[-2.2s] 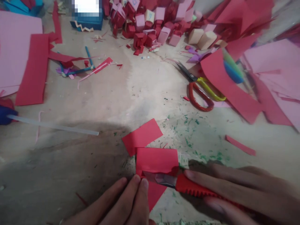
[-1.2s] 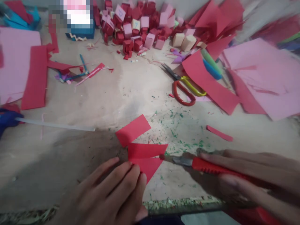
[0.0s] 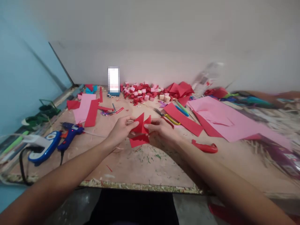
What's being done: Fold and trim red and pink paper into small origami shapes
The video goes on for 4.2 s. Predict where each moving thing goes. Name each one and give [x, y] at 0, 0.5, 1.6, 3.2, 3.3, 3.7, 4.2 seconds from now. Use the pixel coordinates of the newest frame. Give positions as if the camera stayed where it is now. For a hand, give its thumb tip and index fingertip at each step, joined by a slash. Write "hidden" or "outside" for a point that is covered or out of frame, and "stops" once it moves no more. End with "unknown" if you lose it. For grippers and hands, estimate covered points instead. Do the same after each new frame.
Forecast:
red folded paper triangle: [139, 124] [138, 121] [131, 115] [172, 110] [172, 109] [185, 96] hidden
small red paper rectangle: [148, 122] [144, 121] [149, 113] [139, 127] stops
left hand: [142, 122]/[138, 122] [140, 121]/[137, 120] [133, 120]/[131, 114] [141, 132]/[142, 135] [141, 132]/[142, 135] [142, 137]/[142, 138] [143, 140]/[140, 128]
right hand: [143, 125]/[142, 126] [144, 127]/[145, 127] [150, 120]/[150, 118] [175, 109]/[175, 104] [175, 109]/[176, 105] [182, 95]/[183, 95] [178, 94]/[178, 94]

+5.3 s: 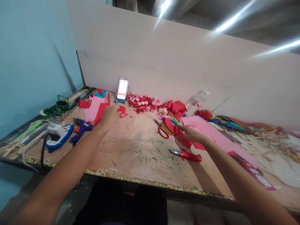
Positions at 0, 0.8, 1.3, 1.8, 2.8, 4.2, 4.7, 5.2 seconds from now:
small red paper rectangle: [121, 109] [113, 115] stops
small red paper rectangle: [121, 112] [113, 117] stops
long wide red paper strip: [177, 132] [153, 128] [145, 134] [147, 125] [145, 145] [136, 150] [138, 149] [138, 145]
left hand: [119, 114]/[123, 108] [147, 117]/[144, 102] [142, 125]/[140, 125] [142, 121]/[140, 119] [150, 132]/[148, 134] [151, 134]/[150, 136] [149, 134]/[149, 138] [149, 132]/[145, 137]
right hand: [176, 135]/[173, 127] [159, 126]/[155, 125] [158, 124]/[152, 124] [166, 120]/[160, 120] [154, 126]/[150, 125] [149, 130]/[150, 135] [150, 129]/[153, 134] [152, 126]/[154, 132]

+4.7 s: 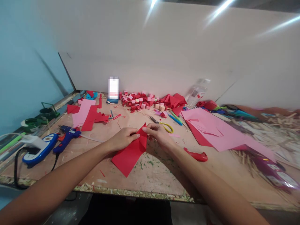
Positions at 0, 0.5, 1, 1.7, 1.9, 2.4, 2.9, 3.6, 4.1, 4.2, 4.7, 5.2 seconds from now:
long wide red paper strip: [130, 153] [130, 148] [128, 151] [127, 154] [125, 156] [125, 156] [125, 155] [125, 156] [125, 155] [125, 154] [124, 150] [126, 143]
left hand: [141, 134]/[141, 139] [140, 132]/[138, 138] [140, 132]/[135, 139] [140, 134]/[139, 139] [141, 134]/[140, 139] [141, 135]/[140, 140] [140, 133]/[140, 138] [140, 133]/[139, 139] [140, 132]/[139, 139] [140, 132]/[139, 139] [137, 128]/[135, 135] [133, 122]/[130, 129]
right hand: [142, 128]/[146, 134] [143, 125]/[147, 132] [141, 129]/[145, 135] [141, 128]/[144, 135] [141, 128]/[144, 136] [143, 126]/[145, 136] [141, 131]/[144, 138] [143, 128]/[144, 135] [142, 129]/[144, 136] [142, 128]/[144, 136] [137, 131]/[140, 138] [136, 134]/[137, 139]

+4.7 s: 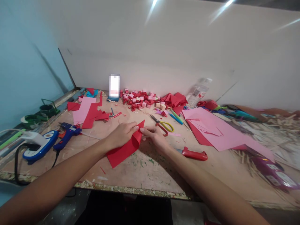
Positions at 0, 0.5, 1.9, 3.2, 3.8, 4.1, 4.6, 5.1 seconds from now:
long wide red paper strip: [125, 148] [127, 141] [141, 134] [144, 135] [139, 137] [139, 139] [140, 139] [136, 141]
left hand: [138, 126]/[136, 133] [135, 120]/[131, 127] [129, 121]/[136, 108] [135, 123]/[136, 124] [139, 124]/[139, 124] [140, 125]/[141, 123] [140, 122]/[140, 126] [140, 124]/[137, 128]
right hand: [139, 129]/[141, 136] [137, 132]/[138, 138] [150, 127]/[152, 129] [148, 125]/[144, 123] [148, 121]/[143, 123] [146, 125]/[143, 127] [146, 125]/[144, 128] [144, 127]/[143, 132]

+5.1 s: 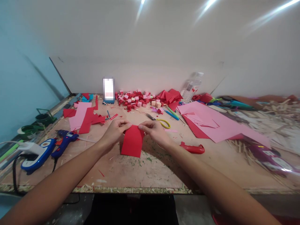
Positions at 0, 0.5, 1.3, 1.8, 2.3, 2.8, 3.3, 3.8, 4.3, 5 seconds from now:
long wide red paper strip: [132, 141] [132, 145] [132, 148] [133, 147] [134, 144] [137, 130] [138, 132] [137, 121] [132, 123] [137, 127]
left hand: [134, 124]/[132, 128] [135, 126]/[135, 132] [136, 129]/[134, 134] [136, 128]/[133, 132] [138, 135]/[138, 133] [137, 132]/[135, 132] [140, 132]/[136, 136] [133, 127]/[133, 131] [134, 131]/[133, 131] [144, 138]/[144, 133]
right hand: [138, 127]/[138, 131] [137, 129]/[138, 135] [136, 132]/[138, 138] [137, 130]/[138, 136] [139, 129]/[142, 134] [142, 120]/[143, 125] [138, 127]/[140, 133] [147, 120]/[136, 121] [143, 122]/[142, 122] [152, 116]/[151, 122]

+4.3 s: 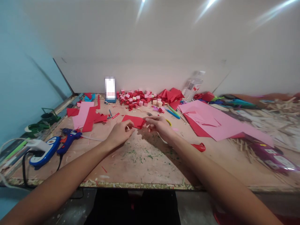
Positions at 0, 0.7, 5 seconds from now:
long wide red paper strip: [134, 121] [139, 125] [125, 145]
left hand: [135, 130]/[134, 130] [146, 136]/[146, 131] [120, 170]/[121, 146]
right hand: [144, 120]/[143, 120] [153, 114]/[152, 120] unknown

